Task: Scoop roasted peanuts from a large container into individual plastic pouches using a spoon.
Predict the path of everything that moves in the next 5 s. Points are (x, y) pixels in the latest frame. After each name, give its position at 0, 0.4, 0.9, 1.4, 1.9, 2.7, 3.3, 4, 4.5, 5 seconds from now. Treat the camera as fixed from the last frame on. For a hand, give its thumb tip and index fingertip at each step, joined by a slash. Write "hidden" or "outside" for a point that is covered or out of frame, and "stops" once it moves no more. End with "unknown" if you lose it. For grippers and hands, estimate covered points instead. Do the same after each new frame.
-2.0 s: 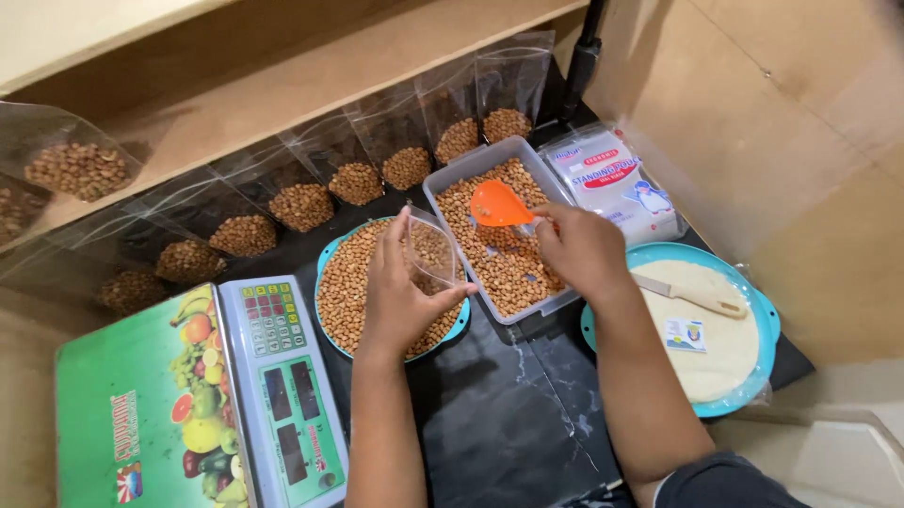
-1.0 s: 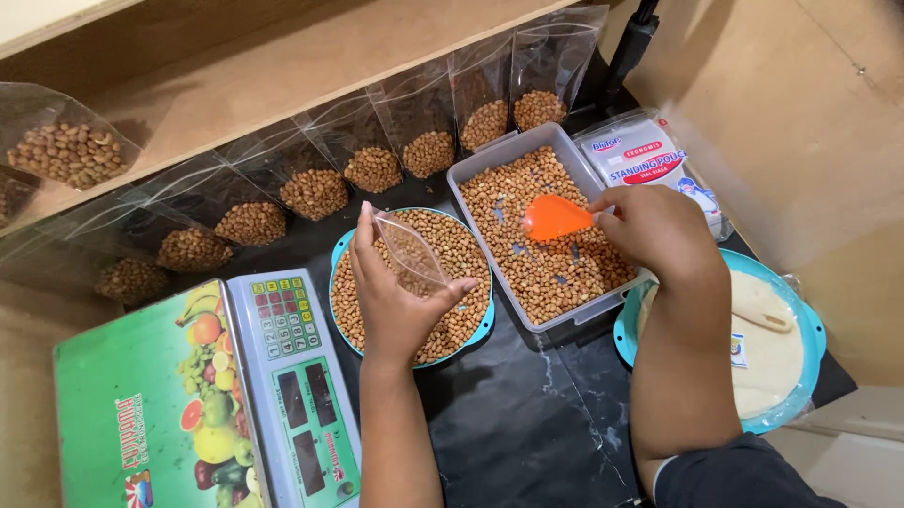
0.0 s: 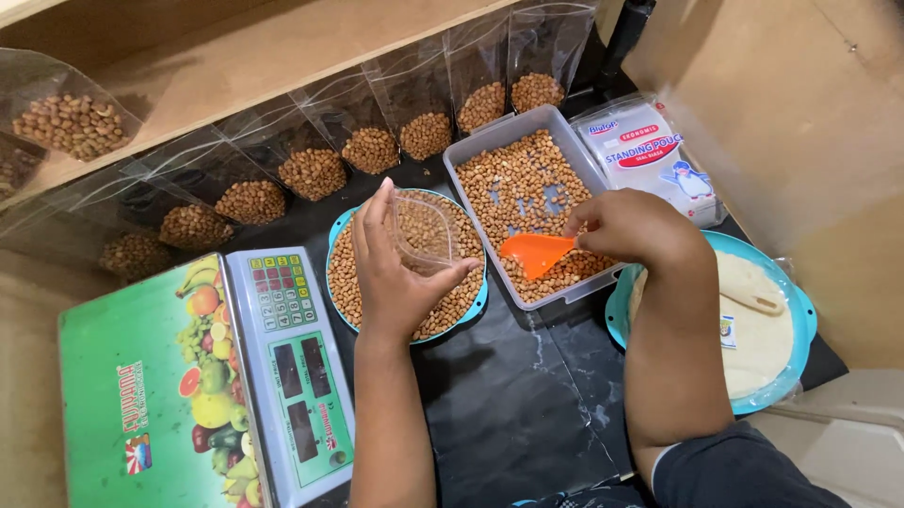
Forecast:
orange plastic spoon: (544, 251) (538, 245) (541, 177) (536, 163) (505, 172) (485, 183) (533, 153) (535, 207) (554, 195) (556, 186)
clear plastic pouch: (425, 234) (437, 235) (436, 237) (436, 237) (439, 238) (436, 236) (438, 234) (445, 227) (450, 237) (454, 237)
left hand: (479, 264)/(389, 182) (486, 274)/(400, 181) (487, 272)/(413, 183) (496, 265)/(404, 181) (495, 267)/(411, 187) (492, 262)/(412, 186) (487, 263)/(410, 182) (491, 262)/(417, 176) (496, 276)/(429, 182) (499, 275)/(434, 186)
right hand: (589, 244)/(577, 236) (583, 235)/(571, 232) (599, 184)/(593, 171) (594, 172)/(589, 157) (563, 189)/(554, 169) (539, 204)/(537, 183) (580, 173)/(585, 160) (572, 218)/(579, 210) (588, 207)/(595, 206) (585, 205)/(594, 197)

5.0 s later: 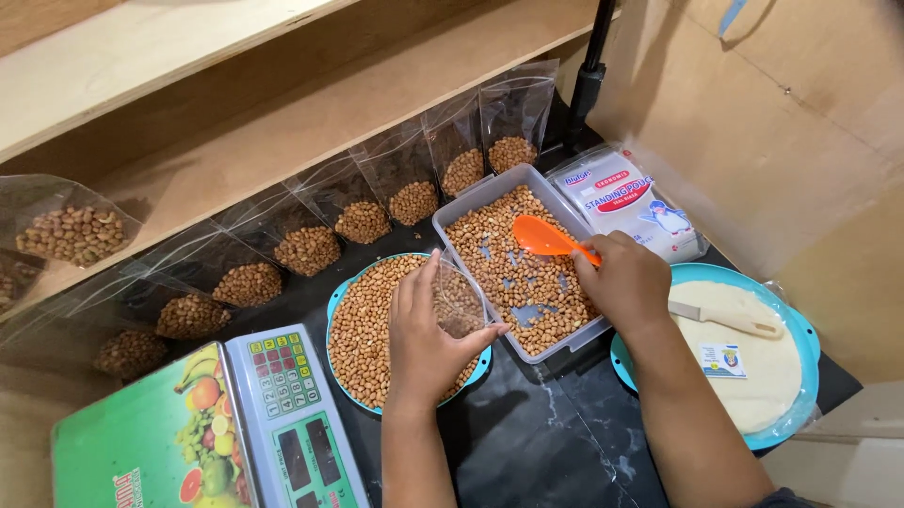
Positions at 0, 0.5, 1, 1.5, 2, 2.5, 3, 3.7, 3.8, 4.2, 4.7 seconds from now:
orange plastic spoon: (548, 238) (551, 238) (555, 236) (553, 237) (564, 233) (551, 247) (541, 257) (537, 261) (537, 261) (526, 272) (525, 273)
right hand: (578, 254)/(585, 246) (579, 255)/(587, 246) (582, 252)/(589, 243) (581, 252)/(588, 244) (589, 250)/(594, 238) (583, 258)/(587, 253) (573, 266)/(575, 261) (569, 270)/(571, 264) (570, 270)/(571, 263) (554, 278)/(557, 273) (554, 278)/(556, 276)

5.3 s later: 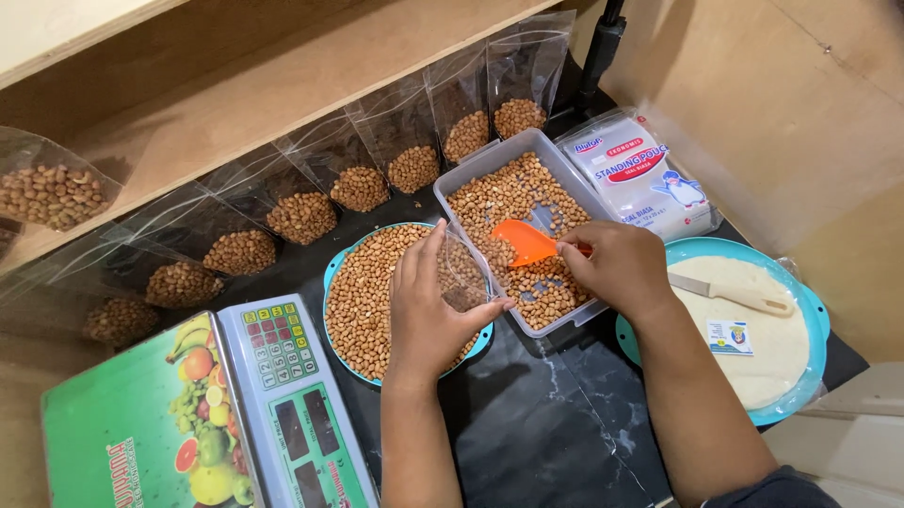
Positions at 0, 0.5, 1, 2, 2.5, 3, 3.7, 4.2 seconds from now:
orange plastic spoon: (533, 243) (536, 221) (525, 201) (562, 195) (551, 200) (514, 231) (530, 235) (522, 242)
right hand: (565, 248)/(564, 244) (575, 228)/(581, 224) (584, 210)/(588, 202) (606, 204)/(609, 194) (587, 208)/(586, 204) (554, 232)/(549, 221) (570, 235)/(563, 227) (557, 235)/(555, 229)

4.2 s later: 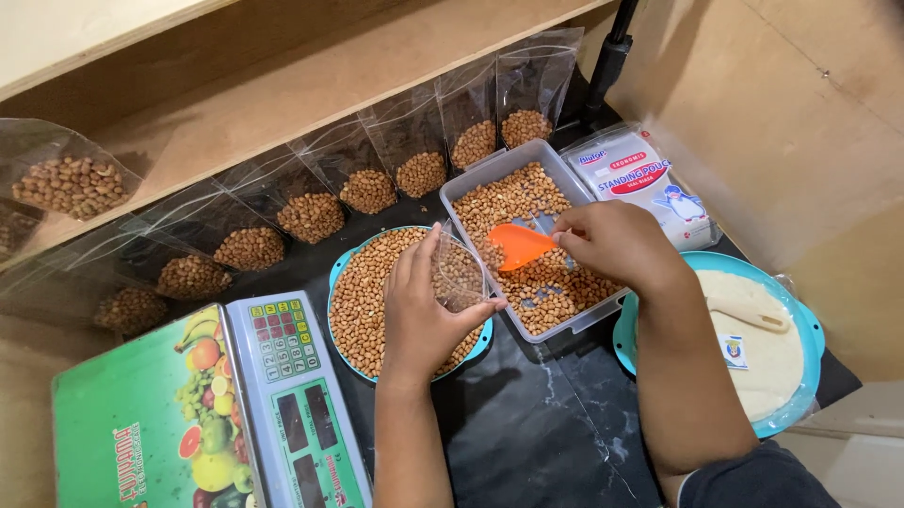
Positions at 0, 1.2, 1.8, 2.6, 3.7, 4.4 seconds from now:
orange plastic spoon: (525, 246) (507, 225) (509, 230) (588, 241) stops
right hand: (560, 240)/(559, 234) (565, 231)/(565, 220) (559, 242)/(562, 226) (633, 244)/(632, 233) (625, 244)/(622, 234) (624, 247)/(622, 238)

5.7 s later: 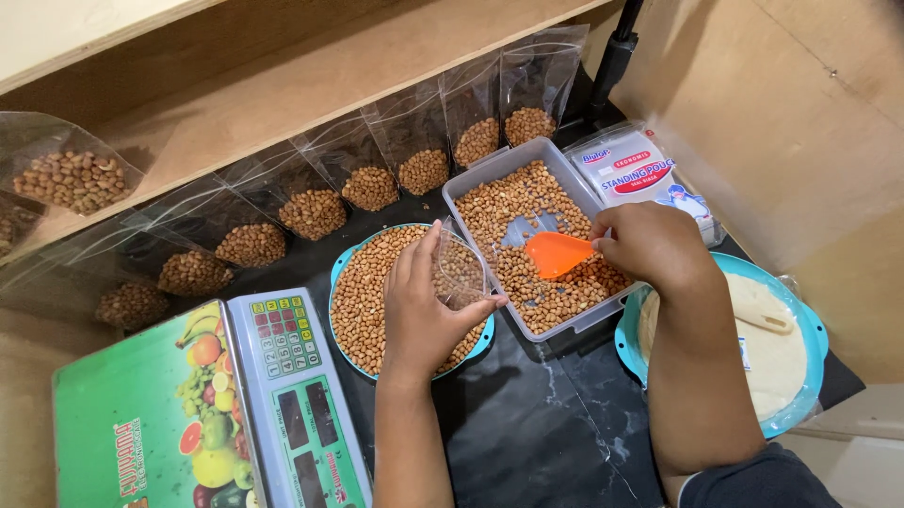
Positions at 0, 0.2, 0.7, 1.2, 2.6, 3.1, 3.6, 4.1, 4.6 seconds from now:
orange plastic spoon: (564, 253) (563, 252) (564, 245) (546, 257) (533, 247) (536, 233) (545, 190) (538, 178) (536, 199)
right hand: (603, 251)/(600, 241) (604, 246)/(598, 238) (606, 245)/(600, 235) (585, 252)/(582, 245) (568, 239)/(559, 235) (575, 229)/(569, 220) (594, 194)/(590, 186) (589, 189)/(578, 185) (581, 202)/(579, 194)

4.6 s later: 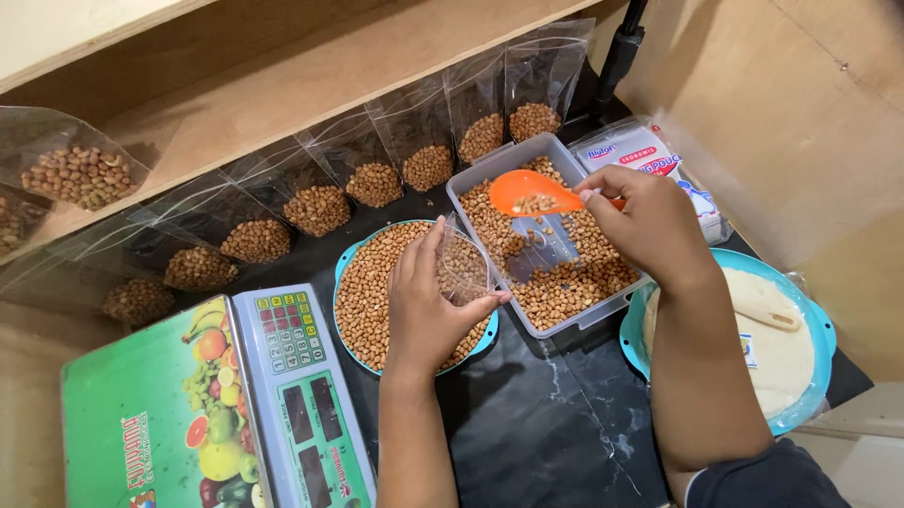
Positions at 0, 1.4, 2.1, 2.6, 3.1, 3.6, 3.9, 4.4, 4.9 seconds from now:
orange plastic spoon: (541, 196) (513, 225) (512, 225) (513, 220) (514, 215) (560, 202) (558, 203) (538, 214) (517, 236)
right hand: (586, 199)/(584, 191) (566, 225)/(568, 213) (558, 228)/(563, 214) (561, 227)/(568, 211) (563, 223)/(571, 212) (603, 209)/(599, 202) (595, 210)/(587, 203) (577, 219)/(570, 212) (558, 235)/(547, 228)

